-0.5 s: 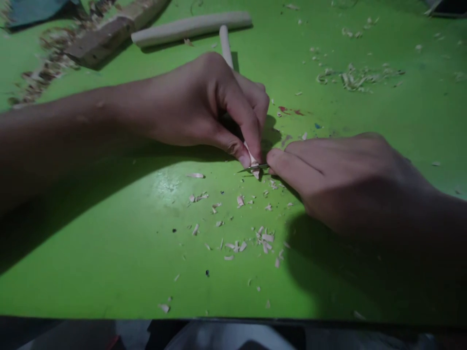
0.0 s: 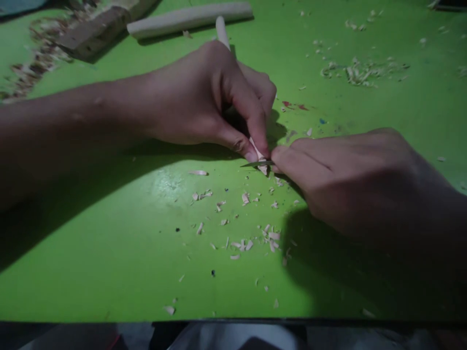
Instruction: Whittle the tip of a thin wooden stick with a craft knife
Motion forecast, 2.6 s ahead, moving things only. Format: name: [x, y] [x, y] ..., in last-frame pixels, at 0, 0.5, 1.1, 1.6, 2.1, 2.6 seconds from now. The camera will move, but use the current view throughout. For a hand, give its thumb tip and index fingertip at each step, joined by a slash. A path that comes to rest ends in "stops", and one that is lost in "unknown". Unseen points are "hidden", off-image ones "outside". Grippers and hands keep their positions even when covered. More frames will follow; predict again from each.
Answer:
slim craft knife: [268, 162] [281, 165] [276, 160] [274, 162] [277, 171] [280, 158]
left hand: [270, 157]/[262, 153] [262, 165]/[263, 154] [262, 162]/[266, 151] [283, 156]/[265, 155] [269, 159]/[268, 153] [269, 165]/[272, 156]
right hand: [288, 162]/[284, 186] [291, 154]/[300, 175] [290, 154]/[292, 174] [276, 167]/[298, 185] [285, 171]/[290, 181] [283, 161]/[284, 168]

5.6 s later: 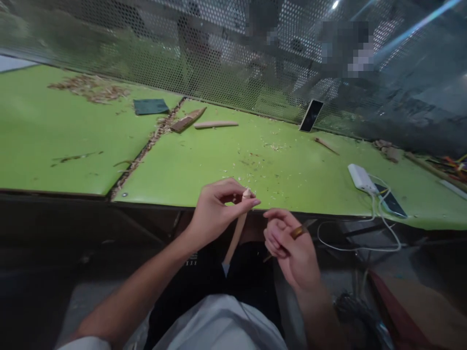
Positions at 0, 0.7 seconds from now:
thin pale wooden stick: [239, 228] [250, 233]
slim craft knife: [290, 236] [293, 253]
left hand: [264, 200]/[250, 205] [279, 241]/[252, 248]
right hand: [269, 226]/[266, 219] [277, 238]/[269, 252]

